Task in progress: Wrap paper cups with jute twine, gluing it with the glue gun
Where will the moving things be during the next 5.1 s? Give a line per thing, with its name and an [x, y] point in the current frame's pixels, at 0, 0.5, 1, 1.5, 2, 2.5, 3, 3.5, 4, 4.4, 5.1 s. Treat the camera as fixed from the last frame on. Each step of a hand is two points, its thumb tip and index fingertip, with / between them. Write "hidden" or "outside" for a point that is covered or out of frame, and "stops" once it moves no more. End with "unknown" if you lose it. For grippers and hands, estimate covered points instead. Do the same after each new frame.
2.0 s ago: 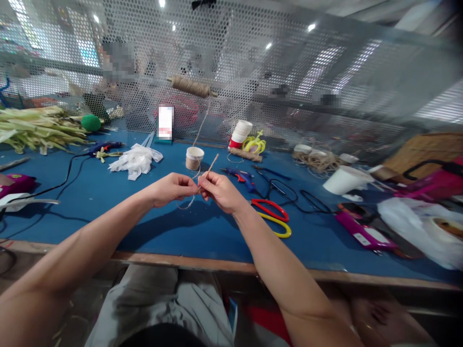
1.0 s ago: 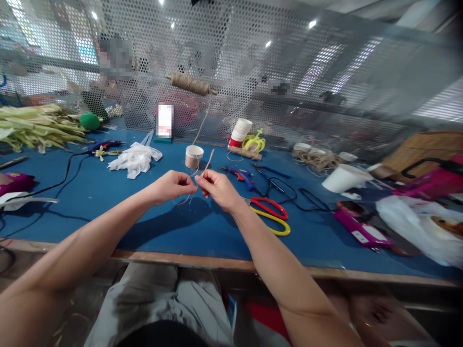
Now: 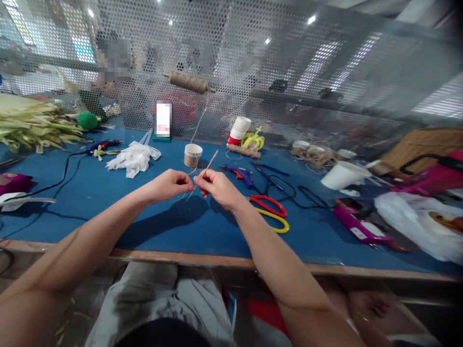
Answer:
right hand: [192, 178]/[198, 184] [192, 177]/[199, 183] [190, 177]/[199, 185] [193, 175]/[200, 182] [191, 175]/[198, 184] [193, 176]/[199, 183] [191, 176]/[198, 184] [199, 169]/[202, 179] [195, 175]/[200, 181] stops

